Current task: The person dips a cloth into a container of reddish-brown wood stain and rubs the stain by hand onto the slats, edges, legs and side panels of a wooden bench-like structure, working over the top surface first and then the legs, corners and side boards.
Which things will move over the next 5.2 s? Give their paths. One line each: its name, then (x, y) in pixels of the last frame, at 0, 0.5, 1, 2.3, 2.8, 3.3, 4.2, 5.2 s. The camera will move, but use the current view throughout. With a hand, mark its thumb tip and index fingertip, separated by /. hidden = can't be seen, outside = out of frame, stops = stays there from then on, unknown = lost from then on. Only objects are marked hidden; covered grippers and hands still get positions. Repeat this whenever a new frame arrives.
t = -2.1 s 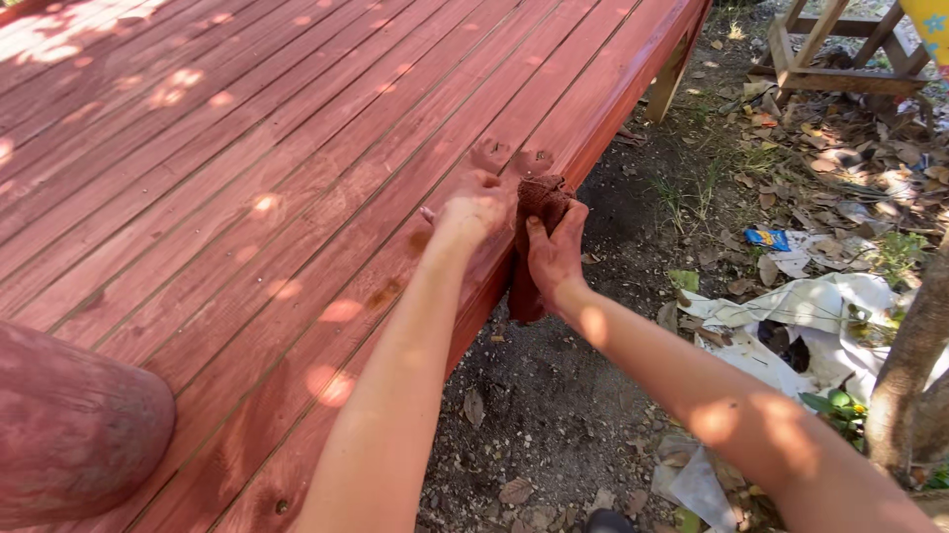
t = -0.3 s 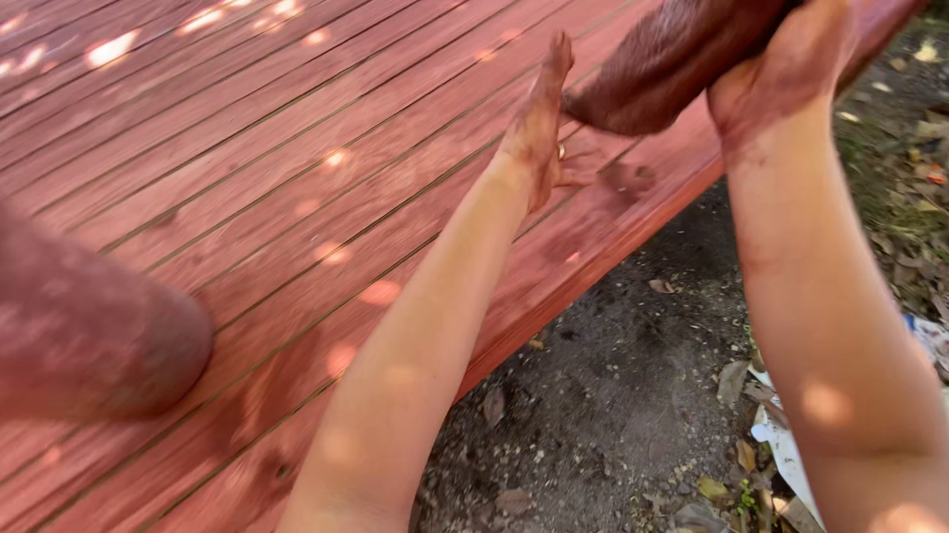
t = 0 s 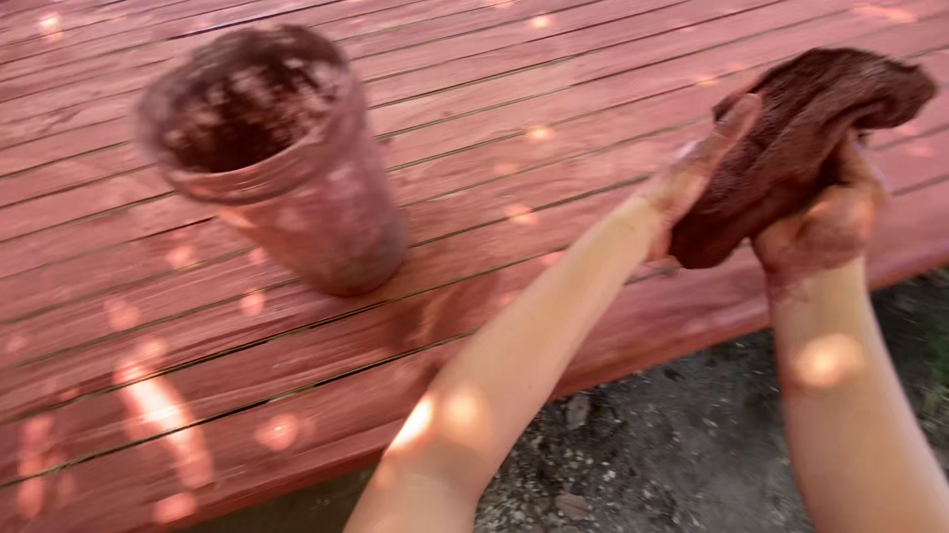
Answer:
stain-soaked reddish-brown cloth: (793, 148) (616, 148) (521, 0) hidden hidden hidden hidden outside
left hand: (744, 104)/(733, 130) (612, 157)/(574, 140) outside/(476, 26) unknown
right hand: (860, 116)/(831, 84) (671, 110)/(614, 94) outside unknown

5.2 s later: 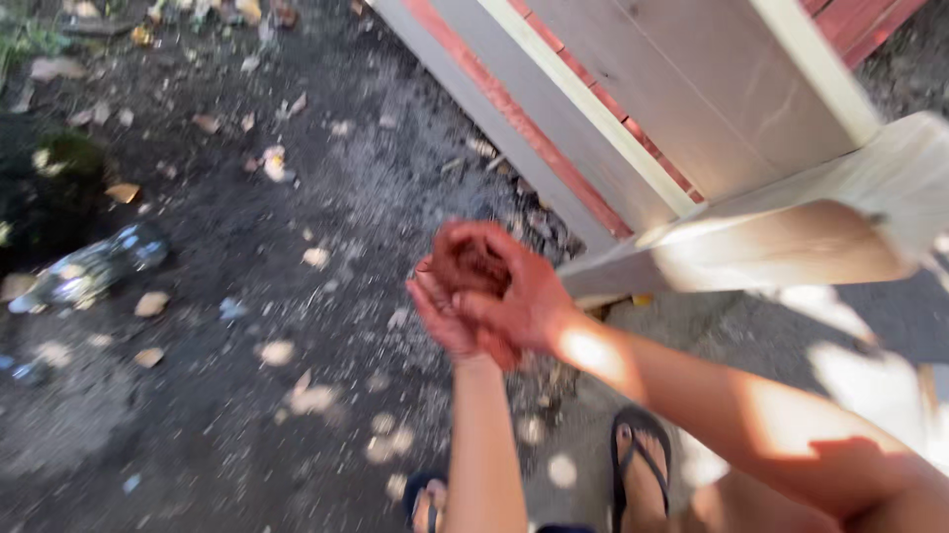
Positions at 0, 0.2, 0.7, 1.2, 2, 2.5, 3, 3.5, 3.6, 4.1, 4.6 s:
stain-soaked reddish-brown cloth: (477, 278) (512, 339) (668, 315) (621, 257) (560, 278) (561, 277) (576, 284) (542, 286) (554, 287) (564, 295) (568, 295)
left hand: (407, 276)/(436, 254) (440, 239)/(467, 223) (545, 247)/(562, 243) (499, 264)/(505, 241) (499, 326)/(490, 319) (547, 330)/(500, 311) (527, 319)/(497, 303) (497, 317)/(485, 307) (509, 318)/(490, 307) (495, 313)/(488, 304) (497, 308)/(487, 299)
right hand: (464, 311)/(456, 247) (507, 356)/(480, 311) (657, 325)/(637, 297) (629, 244)/(623, 231) (552, 274)/(547, 260) (552, 277)/(545, 256) (571, 284)/(562, 265) (539, 281)/(538, 266) (548, 284)/(544, 265) (554, 289)/(550, 274) (562, 296)/(556, 276)

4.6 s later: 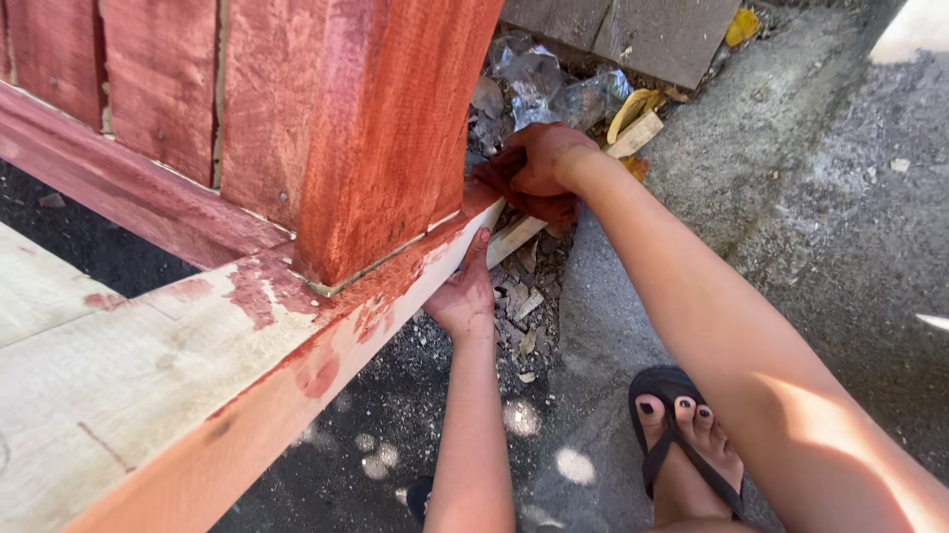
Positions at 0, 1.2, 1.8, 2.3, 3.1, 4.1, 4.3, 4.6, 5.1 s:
stain-soaked reddish-brown cloth: (522, 181) (514, 167) (538, 166) (538, 209) hidden (329, 171) (384, 221) hidden (190, 312)
left hand: (428, 249)/(425, 232) (461, 245)/(430, 235) (438, 251)/(433, 235) (467, 234)/(439, 210) (285, 148)/(242, 81) unknown
right hand: (507, 191)/(495, 157) (514, 169)/(501, 145) (515, 164)/(521, 152) (513, 187)/(503, 147) unknown

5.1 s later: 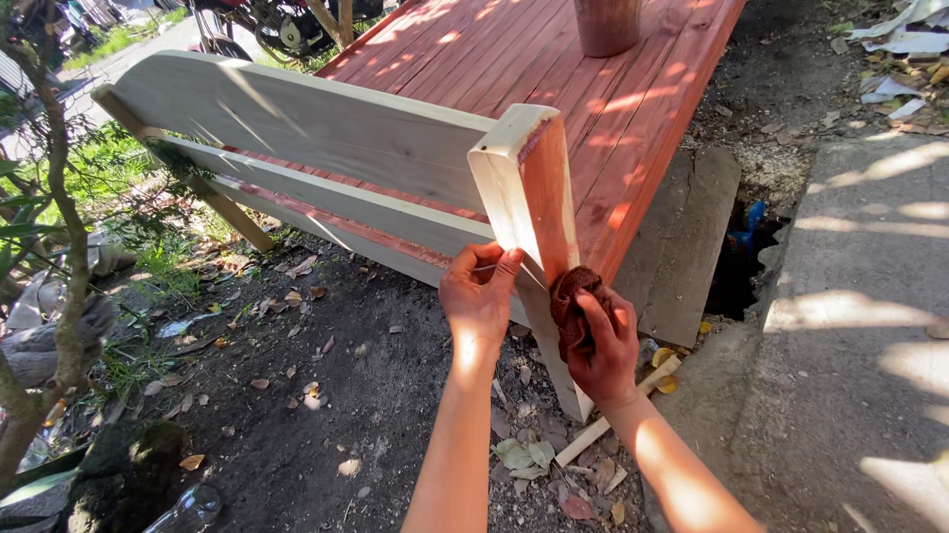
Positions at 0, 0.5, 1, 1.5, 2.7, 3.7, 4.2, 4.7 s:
stain-soaked reddish-brown cloth: (575, 303) (615, 331) (605, 379) (585, 117) (574, 246) (587, 350) (592, 187) (591, 268)
left hand: (518, 250)/(510, 251) (531, 325)/(532, 327) (561, 370)/(553, 362) (509, 254)/(504, 241) (525, 268)/(516, 262) (525, 269)/(513, 265) (532, 265)/(520, 272) (530, 262)/(520, 270)
right hand: (571, 313)/(578, 284) (602, 315)/(623, 280) (596, 348)/(611, 326) (564, 133)/(612, 70) (567, 260)/(565, 237) (586, 341)/(596, 306) (595, 218)/(597, 164) (603, 270)/(593, 235)

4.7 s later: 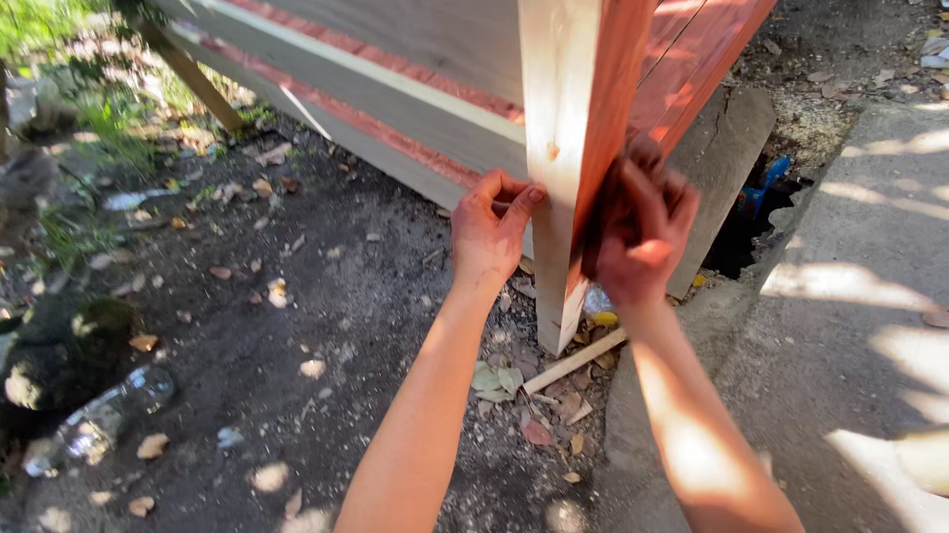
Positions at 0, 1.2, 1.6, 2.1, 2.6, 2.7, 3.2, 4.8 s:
stain-soaked reddish-brown cloth: (615, 207) outside (600, 263) (568, 368) (597, 292) (607, 267) (573, 355) (679, 28)
left hand: (546, 189)/(530, 197) (485, 185)/(493, 193) (517, 249)/(524, 251) (518, 318)/(522, 318) (526, 289)/(527, 285) (530, 288)/(530, 283) (539, 321)/(537, 317) (521, 210)/(522, 203)
right hand: (626, 212)/(629, 168) (646, 6)/outside (606, 240)/(634, 213) (579, 341)/(592, 324) (613, 268)/(619, 243) (621, 243)/(634, 220) (581, 339)/(599, 316) outside

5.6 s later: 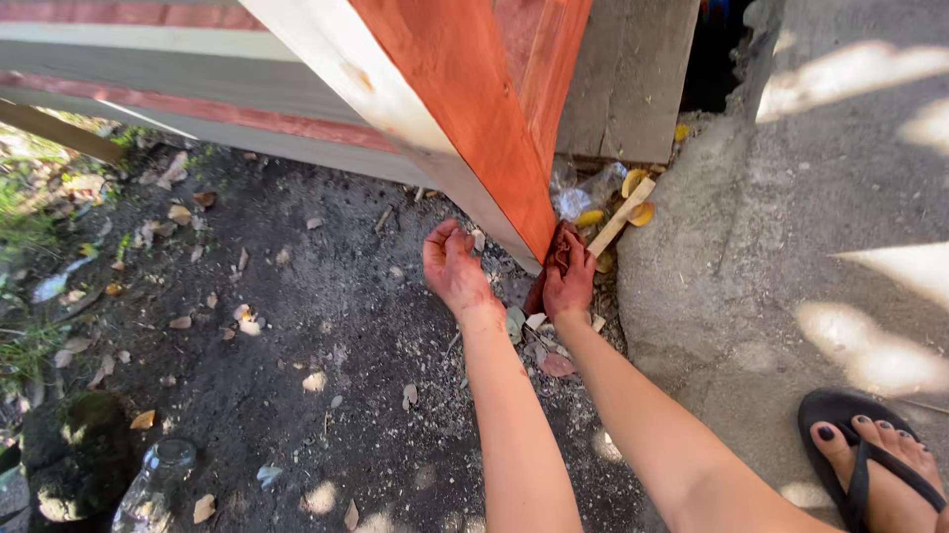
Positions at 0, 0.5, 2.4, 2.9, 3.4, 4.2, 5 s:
stain-soaked reddish-brown cloth: (552, 264) (551, 267) (312, 67) outside (516, 223) (463, 130) (452, 251)
left hand: (457, 232)/(454, 225) (472, 233)/(469, 224) (336, 82)/(330, 66) (330, 119)/(326, 105) (330, 162)/(327, 149) (408, 132)/(418, 126) (441, 250)/(442, 244)
right hand: (551, 245)/(569, 208) (549, 234)/(553, 207) (394, 61)/(353, 38) outside (494, 233)/(469, 219) (496, 164)/(452, 138) (465, 260)/(411, 220)

